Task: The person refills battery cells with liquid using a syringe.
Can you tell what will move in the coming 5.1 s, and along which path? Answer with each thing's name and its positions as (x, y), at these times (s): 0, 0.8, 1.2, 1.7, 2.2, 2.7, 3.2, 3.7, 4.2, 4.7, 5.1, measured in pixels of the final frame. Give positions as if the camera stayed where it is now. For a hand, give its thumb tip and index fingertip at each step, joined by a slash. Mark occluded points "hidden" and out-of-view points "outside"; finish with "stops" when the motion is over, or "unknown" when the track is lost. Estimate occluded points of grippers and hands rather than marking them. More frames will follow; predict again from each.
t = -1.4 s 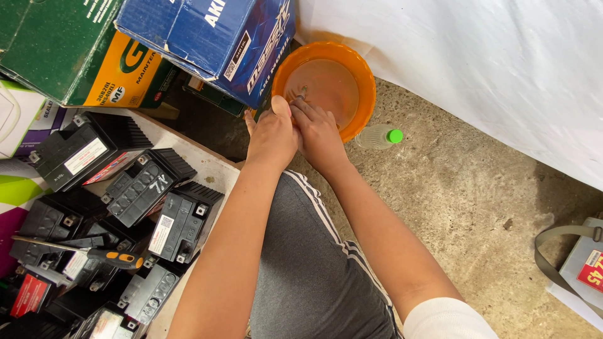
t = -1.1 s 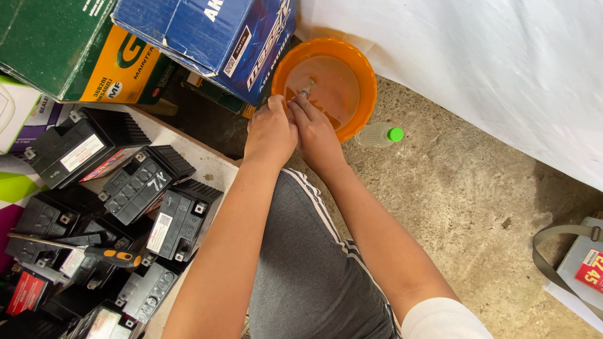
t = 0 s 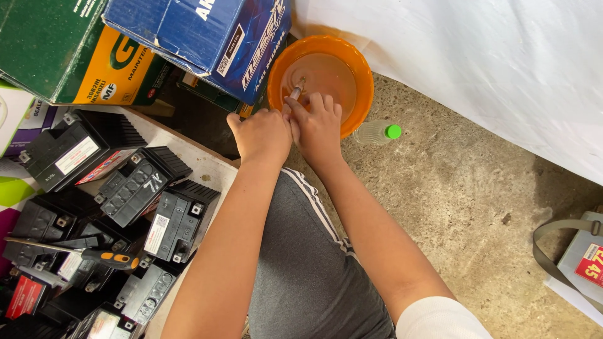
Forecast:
clear plastic syringe: (292, 98) (290, 105) (287, 108) (288, 112) (288, 113) (288, 112) (289, 113) (289, 113) (288, 114) (284, 115) (279, 119)
left hand: (281, 120)/(276, 128) (281, 121)/(274, 135) (277, 126)/(270, 138) (274, 130)/(268, 142) (273, 134)/(268, 145) (274, 135)/(267, 144) (275, 134)/(268, 146) (276, 134)/(268, 147) (275, 136)/(267, 146) (269, 138)/(262, 146) (266, 139)/(259, 147)
right hand: (290, 116)/(289, 100) (293, 120)/(288, 102) (291, 121)/(288, 103) (291, 120)/(289, 103) (291, 119)/(292, 104) (289, 121)/(291, 104) (289, 121)/(292, 104) (290, 120)/(292, 103) (289, 121)/(290, 104) (284, 122)/(287, 106) (281, 125)/(281, 111)

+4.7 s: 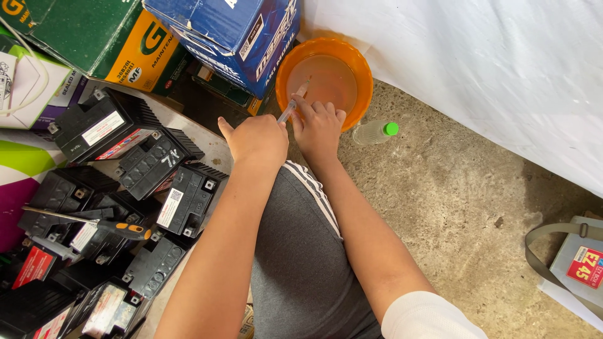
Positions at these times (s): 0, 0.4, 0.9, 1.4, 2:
clear plastic syringe: (292, 105) (288, 107) (291, 108) (151, 200) outside
left hand: (278, 124)/(270, 134) (276, 124)/(268, 133) (248, 139)/(246, 127) (132, 227)/(114, 218) outside
right hand: (291, 113)/(294, 98) (289, 114)/(290, 100) (277, 116)/(278, 96) (154, 226)/(136, 169) outside

